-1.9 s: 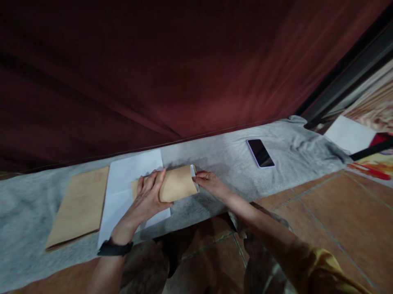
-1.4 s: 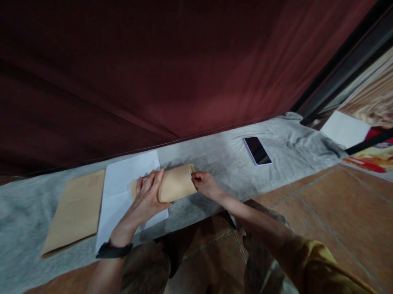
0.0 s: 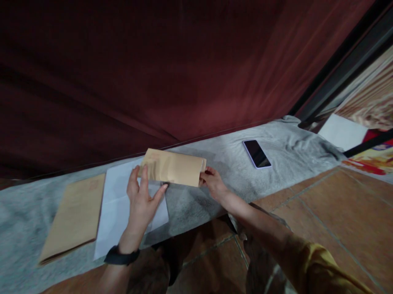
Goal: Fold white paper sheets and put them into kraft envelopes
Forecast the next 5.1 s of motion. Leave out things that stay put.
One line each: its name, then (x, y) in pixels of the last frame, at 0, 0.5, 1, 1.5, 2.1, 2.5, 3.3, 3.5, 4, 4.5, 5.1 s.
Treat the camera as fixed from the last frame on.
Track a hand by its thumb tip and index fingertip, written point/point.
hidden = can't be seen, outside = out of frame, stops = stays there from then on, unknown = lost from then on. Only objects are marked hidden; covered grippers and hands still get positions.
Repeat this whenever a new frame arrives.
kraft envelope: (173, 167) (182, 165) (187, 172) stops
folded white paper: (203, 166) (201, 177) hidden hidden hidden hidden hidden hidden hidden hidden hidden
left hand: (166, 187)/(148, 167) (192, 187)/(188, 186) (189, 197)/(186, 195) (187, 199)/(185, 194) (193, 206)/(199, 195) (198, 212)/(200, 196) (204, 216)/(191, 199) (204, 217)/(191, 198) (198, 217)/(191, 199) (199, 214)/(191, 199) (210, 220)/(198, 198)
right hand: (199, 176)/(200, 173) (195, 182)/(197, 178) (203, 186)/(201, 183) (200, 194)/(198, 197) (202, 190)/(197, 192) (193, 203)/(187, 195) (208, 207)/(204, 191) (208, 207)/(206, 191) (197, 213)/(193, 196) (203, 208)/(200, 192) (203, 209)/(197, 195)

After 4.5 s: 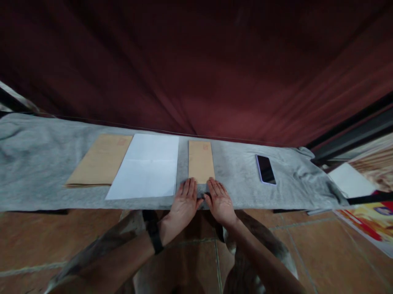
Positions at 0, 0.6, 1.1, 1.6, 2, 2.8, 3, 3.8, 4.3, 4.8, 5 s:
left hand: (200, 199)/(197, 184) (207, 209)/(203, 186) (209, 209)/(205, 186) (207, 205)/(204, 184) (206, 205)/(202, 183) (198, 199)/(199, 184) (196, 194)/(200, 182) (209, 198)/(199, 182) (200, 178)/(194, 164) (201, 179)/(198, 167) (197, 179)/(196, 167)
right hand: (206, 195)/(207, 181) (206, 196)/(204, 183) (206, 195)/(204, 182) (208, 195)/(209, 180) (211, 194)/(214, 180) (202, 195)/(206, 180) (204, 194)/(206, 180) (210, 193)/(210, 180) (211, 179)/(216, 169) (209, 179)/(215, 169) (214, 180)/(216, 169)

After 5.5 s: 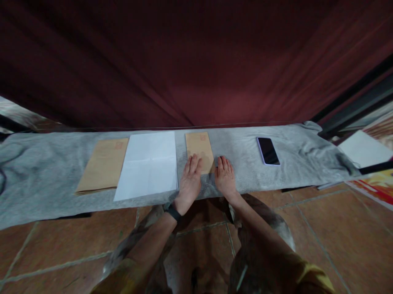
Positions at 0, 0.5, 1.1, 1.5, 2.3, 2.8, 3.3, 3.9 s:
kraft envelope: (200, 152) (199, 152) (199, 153) (199, 152) (199, 152) (199, 153) (199, 152) (209, 138)
left hand: (196, 177)/(201, 162) (209, 189)/(206, 173) (206, 189)/(196, 174) (202, 189)/(197, 174) (202, 187)/(203, 173) (195, 176)/(194, 166) (195, 171)/(190, 160) (201, 164)/(199, 161)
right hand: (217, 169)/(219, 159) (207, 175)/(204, 166) (210, 181)/(208, 170) (203, 186)/(200, 173) (206, 184)/(205, 172) (206, 184)/(205, 170) (206, 182)/(204, 170) (220, 161)/(217, 163)

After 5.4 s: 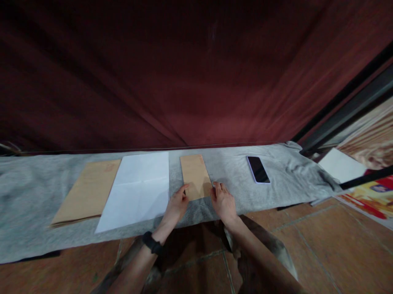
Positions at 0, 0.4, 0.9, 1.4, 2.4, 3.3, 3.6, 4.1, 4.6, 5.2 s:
kraft envelope: (196, 176) (196, 175) (194, 175) (194, 176) (193, 176) (196, 176) (196, 174) (203, 172) (232, 167) (236, 170)
left hand: (187, 200)/(190, 187) (185, 199)/(191, 187) (199, 217)/(200, 200) (207, 221)/(199, 200) (206, 222)/(199, 201) (203, 220)/(196, 200) (203, 220)/(195, 200) (204, 214)/(197, 195) stops
right hand: (212, 191)/(210, 186) (196, 208)/(194, 192) (202, 206)/(196, 192) (204, 211)/(200, 197) (206, 207)/(201, 198) (216, 194)/(212, 192) (211, 189)/(213, 190) (216, 185)/(217, 184) (243, 182)/(245, 180) (247, 185)/(251, 182)

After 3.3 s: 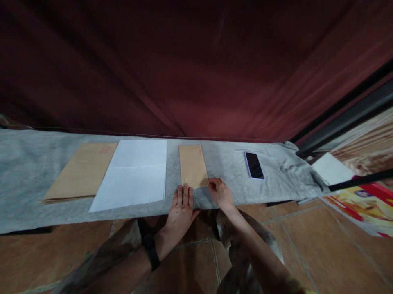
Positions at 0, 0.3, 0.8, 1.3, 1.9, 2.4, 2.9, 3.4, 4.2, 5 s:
kraft envelope: (193, 166) (193, 164) (199, 163) (228, 161) (232, 164) (233, 165) (234, 164) (234, 163) (235, 163) (236, 166)
left hand: (196, 208)/(191, 189) (196, 208)/(191, 189) (198, 202)/(193, 184) (197, 202)/(193, 188) (197, 202)/(194, 187) (196, 203)/(193, 188) (195, 203)/(193, 187) (197, 201)/(194, 188) (195, 202)/(193, 188) (132, 180)/(119, 173)
right hand: (211, 185)/(208, 183) (207, 180)/(209, 181) (212, 176)/(214, 175) (239, 176)/(241, 174) (242, 179)/(246, 177) (245, 180)/(249, 179) (244, 180)/(250, 179) (228, 177)/(229, 168) (228, 176)/(231, 167) (187, 189)/(184, 181)

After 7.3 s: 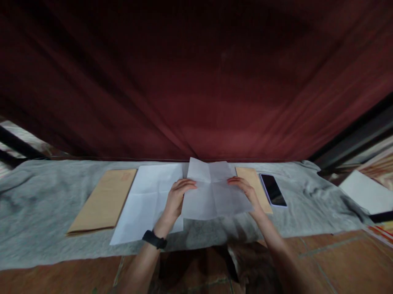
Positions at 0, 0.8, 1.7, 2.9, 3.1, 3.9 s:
creased white paper sheet: (212, 186) (213, 202) (213, 198) (218, 201) (217, 202) (209, 189)
left hand: (191, 192)/(197, 191) (182, 240)/(208, 227) (207, 239)/(215, 220) (203, 233)/(207, 224) (200, 222)/(195, 225) (194, 189)/(190, 196)
right hand: (231, 193)/(227, 186) (247, 237)/(228, 226) (234, 231)/(224, 225) (234, 220)/(230, 222) (234, 212)/(239, 222) (230, 189)/(230, 192)

